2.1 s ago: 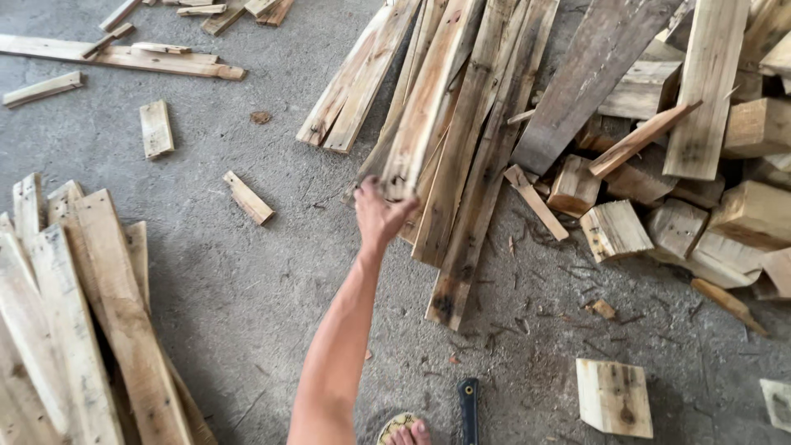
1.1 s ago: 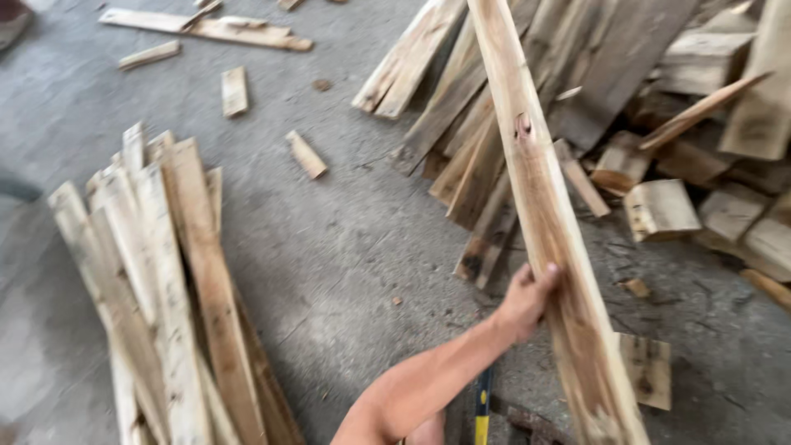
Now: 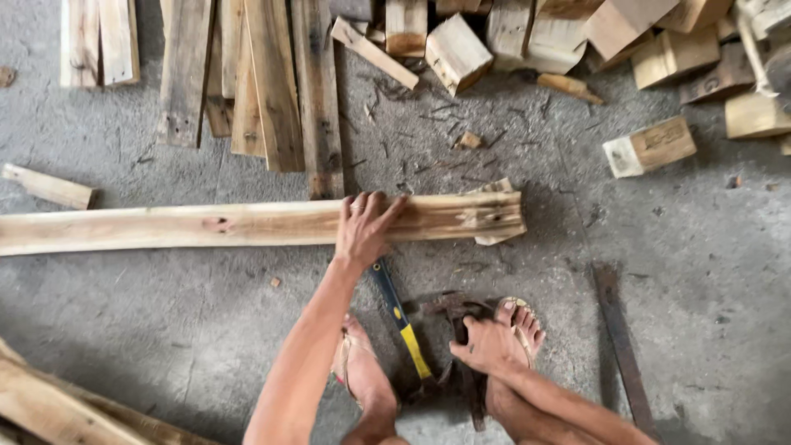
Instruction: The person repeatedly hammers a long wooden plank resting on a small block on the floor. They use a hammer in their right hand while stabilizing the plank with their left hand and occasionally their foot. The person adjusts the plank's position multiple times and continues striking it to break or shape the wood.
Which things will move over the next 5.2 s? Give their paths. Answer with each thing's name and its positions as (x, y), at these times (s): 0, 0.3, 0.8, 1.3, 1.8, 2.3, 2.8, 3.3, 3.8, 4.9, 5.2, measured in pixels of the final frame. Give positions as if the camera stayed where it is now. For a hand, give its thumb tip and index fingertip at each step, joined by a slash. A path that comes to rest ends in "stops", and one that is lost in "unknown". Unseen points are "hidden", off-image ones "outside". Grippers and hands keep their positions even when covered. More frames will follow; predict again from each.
long pale plank with reddish knot: (235, 226) (215, 230) (251, 212) (258, 220) (251, 221) (255, 219) (258, 218) (254, 204) (259, 216) (284, 235) (286, 237)
rusty claw hammer: (467, 346) (487, 339) (588, 276) (553, 244) (550, 231) (550, 221) (527, 217) (538, 254) (544, 250) (605, 262) (590, 247)
left hand: (385, 248)/(407, 192) (357, 246)/(377, 195) (395, 196)/(399, 161) (381, 206)/(405, 183) (391, 206)/(400, 183) (392, 207)/(404, 187) (388, 209)/(406, 181) (385, 195)/(391, 175) (379, 198)/(397, 183) (439, 196)/(422, 203) (440, 192)/(421, 199)
right hand: (452, 342)/(471, 328) (477, 320)/(473, 313) (578, 278)/(596, 261) (536, 266)/(560, 238) (538, 253)/(549, 227) (533, 242)/(548, 224) (524, 227)/(539, 205) (525, 264)/(540, 245) (519, 260)/(535, 243) (574, 264)/(588, 259) (564, 251)/(584, 239)

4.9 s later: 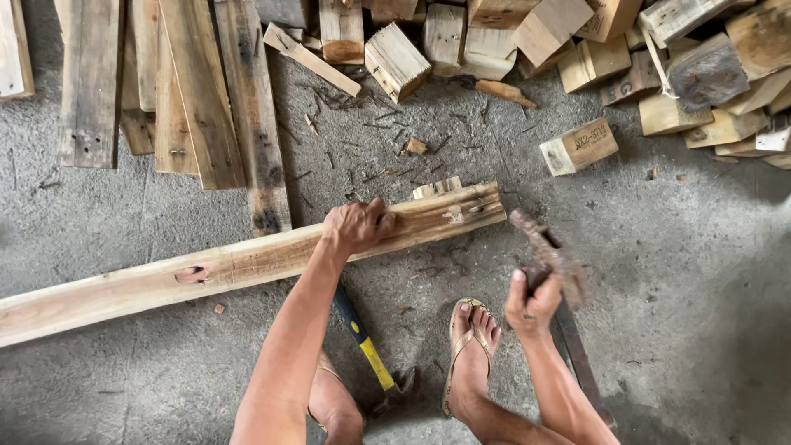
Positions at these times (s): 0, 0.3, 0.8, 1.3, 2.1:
rusty claw hammer: (544, 266) (530, 253) (533, 242) (529, 247) (516, 232)
right hand: (518, 271)/(529, 264) (508, 259)/(524, 246) (508, 246)/(526, 232) (510, 258)/(527, 250) (499, 237)/(513, 210)

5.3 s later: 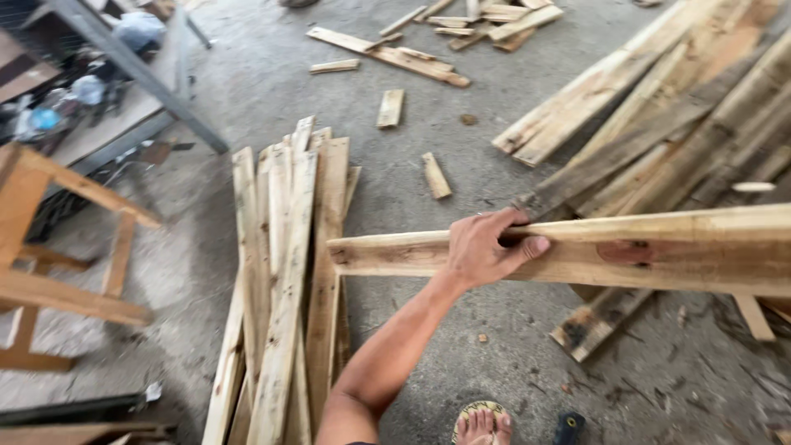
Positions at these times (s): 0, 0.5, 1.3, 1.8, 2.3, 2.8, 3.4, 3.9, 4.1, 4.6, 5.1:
long pale plank with reddish knot: (606, 251) (609, 220) (536, 312) (532, 305) (494, 296) (496, 296) (496, 293) (498, 296) (499, 297) stops
left hand: (541, 249)/(521, 228) (539, 243)/(527, 225) (568, 349)/(562, 354) (587, 391)/(659, 380) (541, 363)/(601, 361) (553, 377)/(609, 363) (557, 384)/(610, 363) (559, 391)/(613, 365) (559, 387)/(616, 365) (562, 381)/(622, 363) (567, 387)/(629, 363)

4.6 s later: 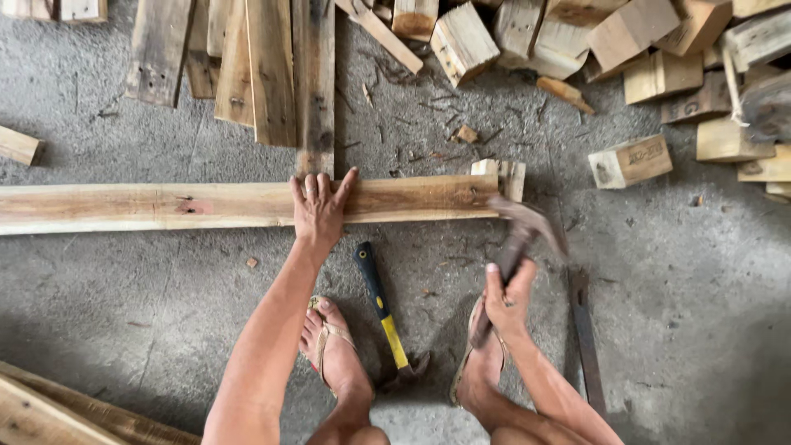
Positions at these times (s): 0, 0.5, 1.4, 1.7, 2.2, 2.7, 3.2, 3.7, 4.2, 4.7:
long pale plank with reddish knot: (222, 205) (223, 204) (222, 202) (221, 202) (221, 205) (216, 198) (248, 193) (275, 187) stops
rusty claw hammer: (513, 253) (515, 264) (509, 241) (499, 236) (522, 273) (504, 262) (554, 321) (542, 344) stops
flat metal pry bar: (586, 340) (586, 340) (586, 340) (586, 340) (586, 340) (586, 340) (586, 340) (588, 326) (702, 304) (695, 213)
left hand: (331, 219)/(352, 166) (337, 220)/(355, 162) (334, 218)/(356, 164) (335, 221)/(357, 165) (342, 219)/(362, 168) (339, 214)/(367, 168) (367, 205)/(378, 185) (423, 203)/(403, 150) (375, 224)/(360, 167) (366, 209)/(360, 161)
right hand: (494, 265)/(513, 259) (503, 262)/(515, 257) (498, 257)/(518, 245) (496, 254)/(513, 243) (516, 279)/(526, 264) (515, 256)/(525, 234) (541, 329)/(565, 319) (565, 331)/(596, 318) (664, 291)/(671, 287) (789, 219)/(724, 215)

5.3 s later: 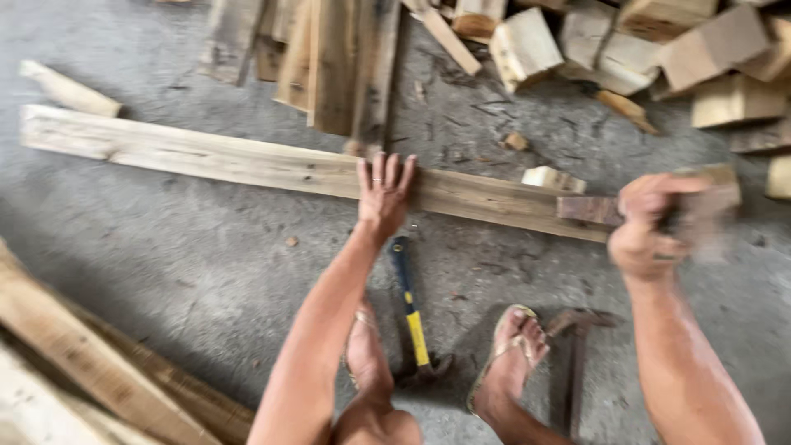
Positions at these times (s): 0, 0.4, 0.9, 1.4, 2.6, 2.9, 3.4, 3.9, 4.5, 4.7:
long pale plank with reddish knot: (315, 173) (336, 172) (307, 169) (303, 171) (330, 177) (328, 174) (327, 178) (336, 174) outside outside
flat metal pry bar: (637, 213) (570, 225) (507, 212) (672, 225) (560, 234) (674, 240) (507, 228) (583, 276) hidden hidden
left hand: (398, 199)/(410, 155) (409, 196)/(415, 146) (419, 198)/(421, 149) (410, 203)/(419, 156) (394, 201)/(411, 155) (389, 192)/(403, 147) (409, 206)/(414, 156) (402, 186)/(420, 150) outside outside
right hand: (642, 196)/(650, 205) (570, 190)/(585, 186) (555, 184)/(556, 194) outside/(770, 220) (565, 210)/(573, 220) (565, 199)/(570, 205) (444, 241)/(448, 228) (628, 243)/(612, 249) (332, 268)/(319, 285) (338, 264)/(320, 279)

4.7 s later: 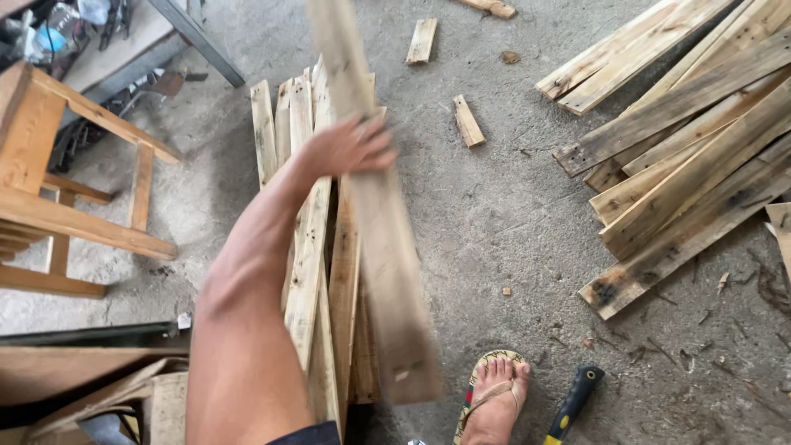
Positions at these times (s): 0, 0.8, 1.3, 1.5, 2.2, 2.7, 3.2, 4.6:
long pale plank with reddish knot: (365, 173) (425, 215) stops
long tan plank: (711, 167) (711, 167) (711, 167) (752, 153) outside (790, 270) (735, 311) (599, 262)
left hand: (341, 147)/(394, 156) (626, 428)/(646, 433) (598, 259)/(583, 246) (628, 239)/(603, 227) (616, 417)/(619, 412) (598, 417)/(599, 403) (681, 346)/(676, 345) (559, 359)/(575, 321)
right hand: (537, 349)/(514, 346) outside outside outside outside (630, 410)/(647, 385) outside outside

